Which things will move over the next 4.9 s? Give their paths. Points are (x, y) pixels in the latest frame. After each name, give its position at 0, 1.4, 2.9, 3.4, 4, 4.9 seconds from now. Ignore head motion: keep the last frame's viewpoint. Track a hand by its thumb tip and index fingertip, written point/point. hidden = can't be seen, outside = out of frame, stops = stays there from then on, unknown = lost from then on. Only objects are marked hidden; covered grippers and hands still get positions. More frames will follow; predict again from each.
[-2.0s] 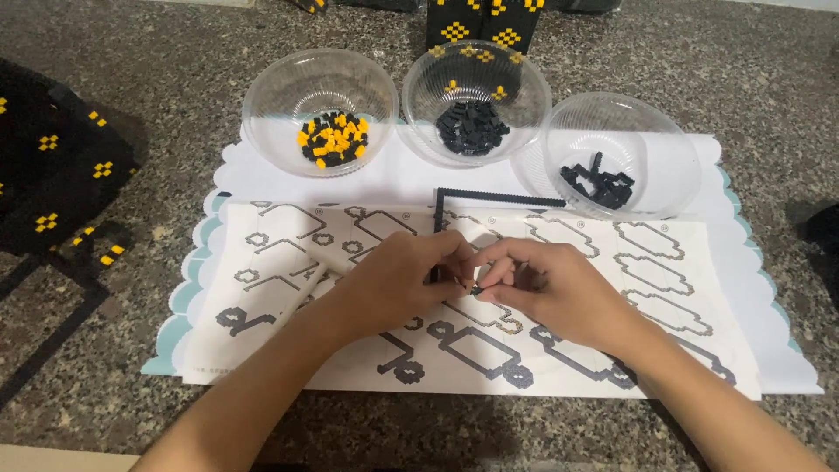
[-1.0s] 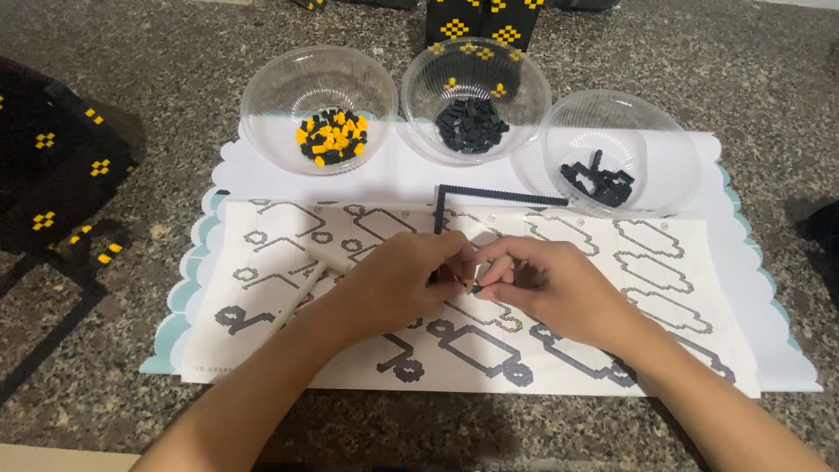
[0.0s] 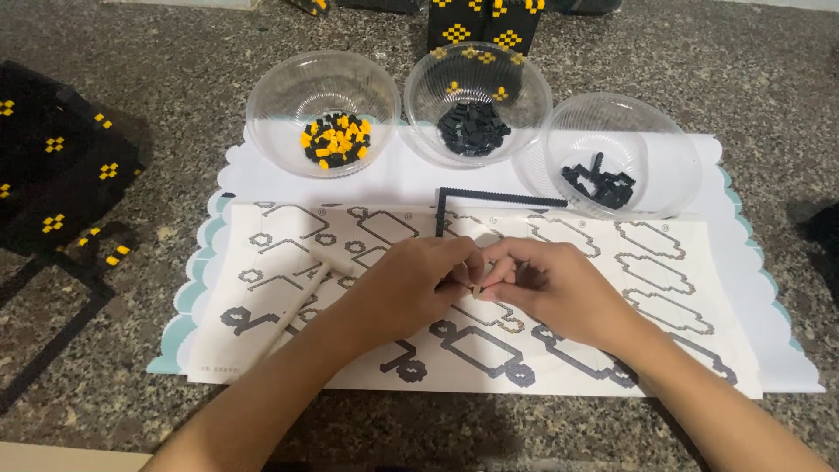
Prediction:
small white plastic mallet: (312, 287) (312, 287) (305, 291) (456, 315) (464, 310) (475, 307)
left hand: (462, 287)/(480, 270) (461, 284)/(478, 273) (315, 309)/(289, 267) (443, 344)/(445, 313) (432, 349)/(452, 298) (453, 343)/(461, 301)
right hand: (488, 297)/(473, 275) (486, 298)/(473, 280) (484, 309)/(465, 277) stops

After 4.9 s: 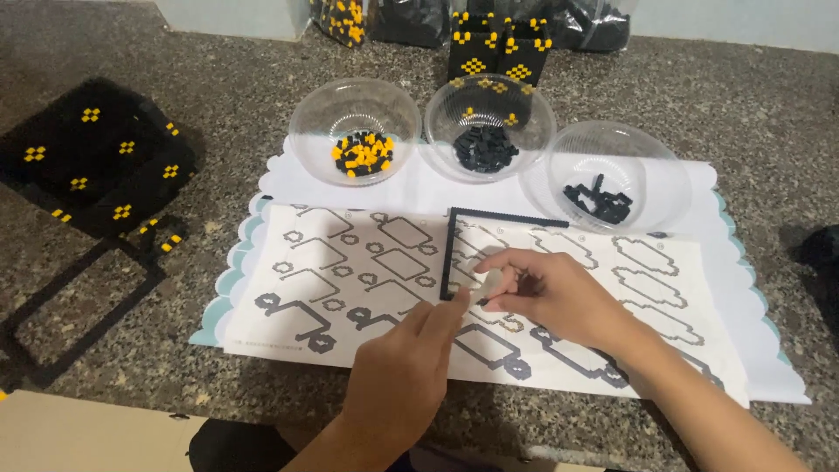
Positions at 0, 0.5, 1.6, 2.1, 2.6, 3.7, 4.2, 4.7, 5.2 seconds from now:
small white plastic mallet: (477, 296) (450, 297) (482, 282) (458, 288) (452, 285) hidden hidden hidden hidden
black L-shaped block frame: (455, 212) (455, 211) (463, 209) (463, 209) (462, 210) (462, 210) (458, 207) (534, 164) (591, 187)
short black block strip: hidden (477, 300) (477, 298) (473, 298) (472, 298) (467, 257) (398, 174) (410, 219) (437, 262)
left hand: (457, 328)/(466, 291) (437, 337)/(447, 300) (448, 320)/(465, 279) (424, 327)/(443, 296) (430, 316)/(439, 281) (448, 232)/(453, 227) (394, 180)/(406, 171) (398, 191)/(419, 172) (441, 229)/(452, 213)
right hand: (486, 308)/(474, 280) (488, 305)/(473, 278) (487, 306)/(476, 285) (487, 303)/(474, 282) (487, 305)/(473, 281) (491, 283)/(485, 228) (448, 239)/(461, 255) (536, 237)/(512, 218) (509, 213)/(508, 230)

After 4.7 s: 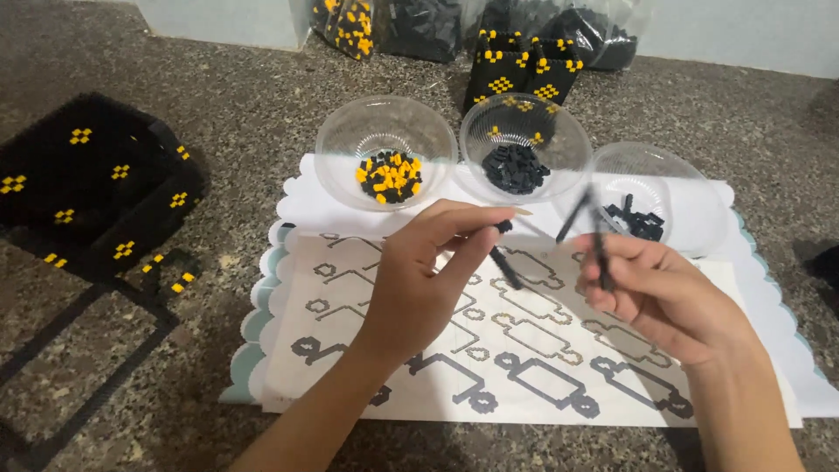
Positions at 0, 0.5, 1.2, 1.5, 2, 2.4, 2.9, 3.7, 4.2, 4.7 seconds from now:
small white plastic mallet: hidden hidden (393, 344) (393, 344) (393, 344) hidden hidden (497, 278) (533, 298) (511, 264)
black L-shaped block frame: (590, 193) (668, 220) (673, 235) (672, 236) (671, 242) (652, 224) (583, 272) (572, 292) (580, 293) (579, 289)
short black block strip: (503, 265) (528, 310) (539, 308) (536, 308) (532, 306) (533, 308) (508, 325) (513, 331) stops
left hand: (489, 234)/(512, 213) (533, 274)/(538, 254) (540, 275)/(533, 267) (539, 273)/(530, 268) (537, 273)/(531, 265) (544, 283)/(527, 256) (524, 282)/(530, 272) (471, 300)/(474, 282) (509, 302)/(503, 298) (476, 284)/(479, 270)
right hand: (605, 271)/(573, 250) (585, 249)/(583, 266) (582, 256)/(582, 253) (584, 256)/(584, 257) (579, 260)/(573, 246) (567, 259)/(564, 246) (642, 376)/(631, 351) (552, 307)/(530, 265) (564, 302)/(539, 266) (570, 302)/(547, 279)

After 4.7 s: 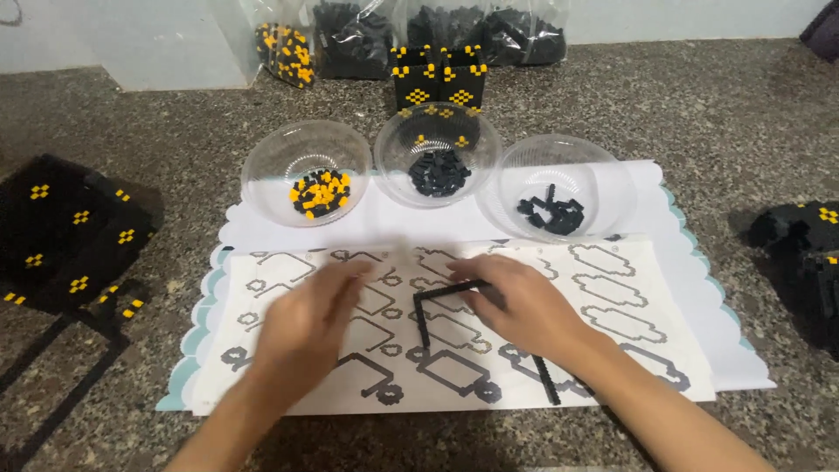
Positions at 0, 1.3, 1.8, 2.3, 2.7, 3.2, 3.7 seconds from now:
small white plastic mallet: (374, 266) (313, 311) (350, 291) (429, 272) (426, 272) (413, 277) (308, 286)
black L-shaped block frame: (488, 282) (506, 274) (500, 283) (496, 287) (495, 288) (494, 288) (495, 274)
short black block strip: (421, 323) (422, 306) (414, 313) (413, 318) (412, 321) (410, 326) (413, 301)
left hand: (359, 287)/(366, 274) (428, 275)/(437, 254) (349, 308)/(364, 303) (426, 288)/(432, 280) (420, 294)/(429, 282) (403, 298)/(413, 283) (299, 297)/(301, 286)
right hand: (469, 296)/(450, 276) (532, 216)/(528, 202) (475, 291)/(453, 267) (463, 298)/(452, 277) (461, 298)/(449, 280) (465, 296)/(446, 271) (467, 277)/(461, 269)

